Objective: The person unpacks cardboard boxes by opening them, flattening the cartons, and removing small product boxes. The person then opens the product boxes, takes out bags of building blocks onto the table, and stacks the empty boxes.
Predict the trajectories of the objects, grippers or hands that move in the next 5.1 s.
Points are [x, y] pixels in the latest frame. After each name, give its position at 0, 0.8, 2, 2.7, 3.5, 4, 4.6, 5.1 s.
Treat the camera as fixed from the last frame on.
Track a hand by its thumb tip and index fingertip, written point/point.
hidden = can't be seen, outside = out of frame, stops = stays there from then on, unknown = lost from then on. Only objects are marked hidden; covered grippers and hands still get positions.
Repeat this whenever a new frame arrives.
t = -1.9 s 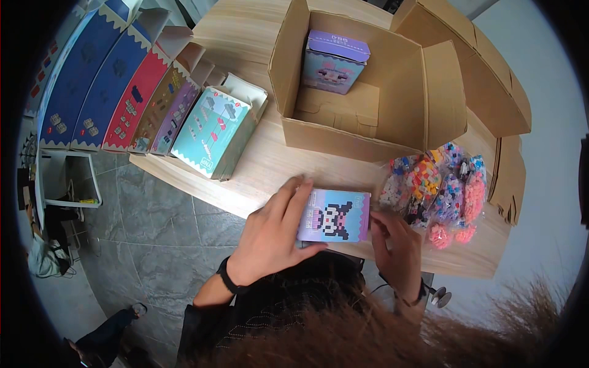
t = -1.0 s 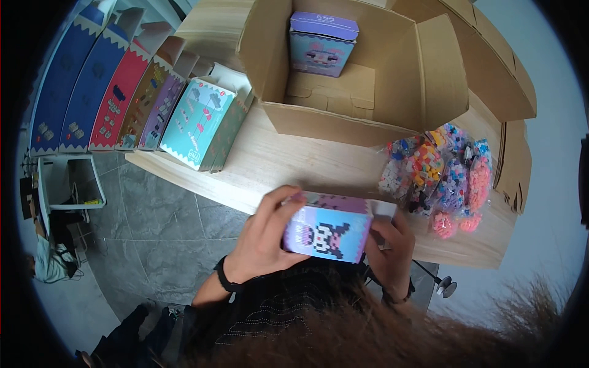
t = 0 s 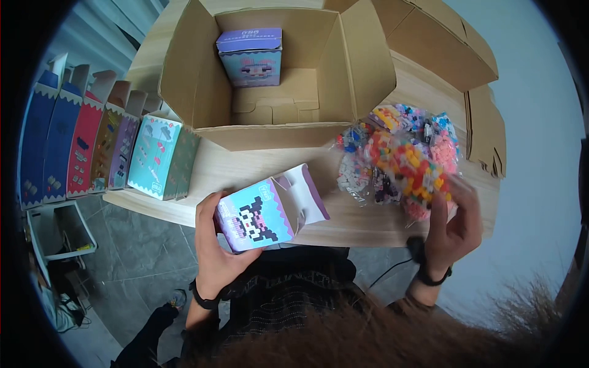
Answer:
purple and blue product box with black-eared character: [261, 213] [117, 175] [140, 145] stops
purple and blue product box with pink rabbit: [251, 58] [251, 58] [246, 56] [435, 129] [314, 216] [321, 218] [292, 200] [202, 230]
bag of orange, yellow and red blocks: [407, 166] [388, 132] hidden hidden [414, 117] stops
bag of mostly dark blue blocks: hidden hidden hidden hidden hidden hidden [425, 162] [396, 108]
left hand: [260, 242]/[223, 193] [156, 198]/[91, 189] [247, 218]/[216, 204] [303, 228]/[267, 175] [305, 234]/[282, 180] [307, 239]/[292, 188] [281, 225]/[253, 171] [211, 263]/[143, 211]
right hand: [429, 193]/[438, 184] [414, 153]/[418, 139] [270, 63]/[265, 38] [461, 183]/[495, 117] [363, 227]/[372, 206] [351, 230]/[356, 222] [446, 180]/[449, 180] [389, 177]/[398, 162]

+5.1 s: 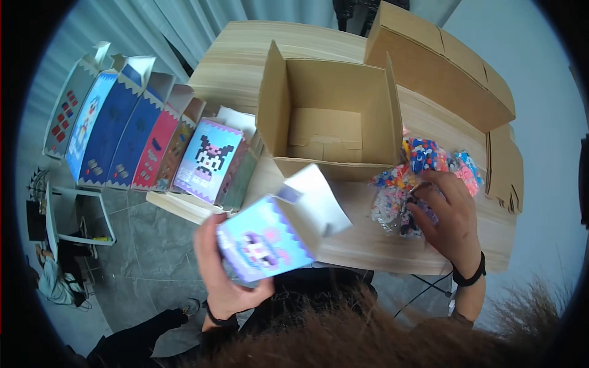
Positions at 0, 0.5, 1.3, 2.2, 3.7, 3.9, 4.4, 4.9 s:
purple and blue product box with pink rabbit: [271, 235] [200, 168] stops
brown cardboard carton: [331, 120] [331, 120] [423, 155] [435, 135] [469, 172] [462, 151] [455, 147] [466, 146]
left hand: [263, 267]/[214, 215] [219, 206]/[154, 190] [374, 239]/[366, 179] [392, 230]/[384, 226] [377, 260]/[404, 233] [359, 180]/[355, 138] [381, 188]/[386, 152] [403, 264]/[404, 225]
right hand: [415, 208]/[423, 196] [390, 209]/[394, 197] [490, 188]/[479, 171] [499, 143]/[483, 127] [524, 168]/[507, 146] [526, 173]/[509, 150] [536, 185]/[521, 159] [536, 206]/[522, 177]

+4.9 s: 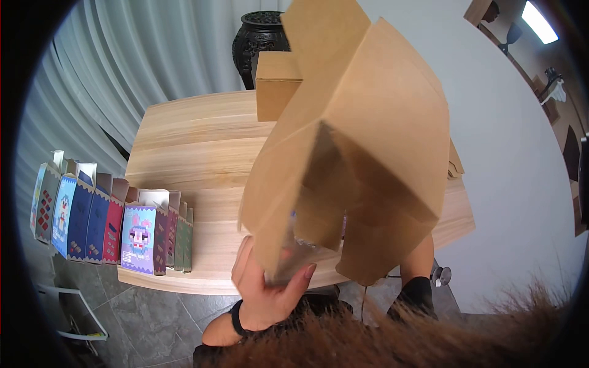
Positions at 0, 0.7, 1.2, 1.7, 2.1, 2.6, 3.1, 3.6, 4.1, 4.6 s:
brown cardboard carton: [350, 152] [380, 176] [364, 199] [303, 176] [335, 148] [478, 112] [436, 142] [432, 145] [431, 140] [429, 141]
left hand: [305, 272]/[287, 240] [282, 251]/[269, 229] [258, 202]/[275, 192] [214, 193]/[229, 182] [235, 187]/[250, 173] [281, 185]/[297, 188] [280, 185]/[292, 194] [284, 188]/[295, 197] [287, 189]/[297, 198] [292, 195]/[300, 197]
right hand: [457, 164]/[430, 148] [447, 147]/[412, 134] [447, 144]/[409, 131] [444, 163]/[403, 149] [397, 176]/[380, 171] [497, 142]/[489, 135] [450, 152]/[446, 152] [443, 161]/[441, 161] [426, 157]/[439, 153] [410, 161]/[430, 150]

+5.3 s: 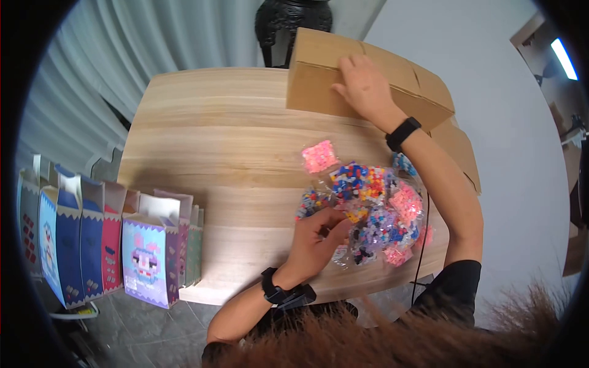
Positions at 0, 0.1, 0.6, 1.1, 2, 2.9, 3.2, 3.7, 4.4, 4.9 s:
brown cardboard carton: [324, 72] [322, 71] [323, 62] [288, 141] [254, 202] [274, 269] [286, 270] [278, 261] [277, 248] [259, 247]
left hand: [344, 221]/[348, 221] [346, 222]/[349, 223] [346, 222]/[348, 224] [270, 269]/[225, 238] [241, 256]/[198, 226] [272, 315]/[222, 282] [335, 282]/[304, 236] [318, 289]/[291, 254] [225, 309]/[200, 290] [220, 310]/[198, 289]
right hand: [337, 85]/[344, 71] [336, 86]/[343, 71] [343, 72]/[345, 62] [332, 223]/[339, 211] [313, 226]/[314, 185] [325, 309]/[337, 276] [332, 312]/[344, 283] [304, 293]/[297, 238] [355, 263]/[351, 245] [338, 262]/[333, 241]

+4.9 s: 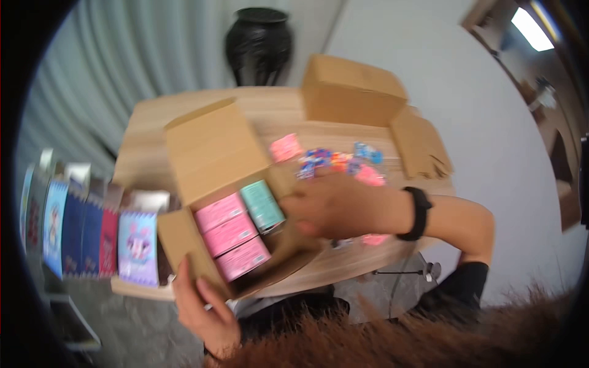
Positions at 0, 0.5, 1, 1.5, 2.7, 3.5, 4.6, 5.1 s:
brown cardboard carton: [235, 221] [224, 216] [217, 217] [209, 232] [220, 170] [186, 157] [324, 144] [295, 168]
bunch of three pink product boxes: [231, 236] [233, 239] [236, 241] [245, 209] [285, 274] [244, 227] stops
left hand: [204, 280]/[184, 259] [216, 278]/[183, 254] [218, 279]/[188, 255] [228, 279]/[192, 261] [227, 238]/[216, 233] [205, 258]/[189, 256] [333, 278]/[339, 261] [307, 291]/[307, 278]
right hand: [305, 230]/[298, 212] [267, 262]/[217, 221] [256, 266]/[210, 228] [273, 235]/[197, 160] [311, 285]/[269, 253] [279, 249]/[258, 202] [307, 203]/[263, 178] [270, 238]/[241, 202]

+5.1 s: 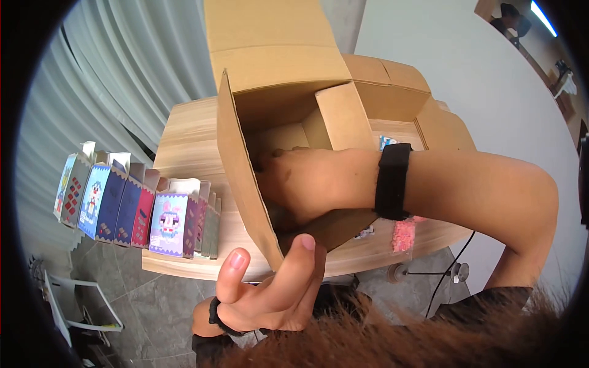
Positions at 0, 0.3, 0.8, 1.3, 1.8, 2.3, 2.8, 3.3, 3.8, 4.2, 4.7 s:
brown cardboard carton: [294, 147] [287, 151] [245, 168] [239, 131] [258, 130] [274, 138] [322, 146] [327, 155] [377, 149] [342, 163] [372, 185]
teal product box: hidden [282, 205] [248, 97] [371, 152] [386, 171] [386, 171] [386, 171] hidden hidden hidden hidden
left hand: [302, 259]/[303, 247] [277, 264]/[287, 245] [240, 217]/[240, 204] [233, 205]/[221, 195] [247, 211]/[233, 210] [264, 219]/[247, 218] [295, 231]/[297, 231] [296, 248]/[295, 240] [238, 267]/[176, 204] [271, 252]/[266, 203] [299, 288]/[299, 260]
right hand: [282, 216]/[259, 185] [280, 210]/[252, 176] [290, 115]/[263, 53] [382, 174]/[374, 154] [408, 245]/[414, 198] [392, 243]/[410, 198] [424, 221]/[436, 181] [388, 209]/[413, 150] [424, 157]/[415, 170] [390, 195]/[385, 175] [395, 197]/[393, 178]

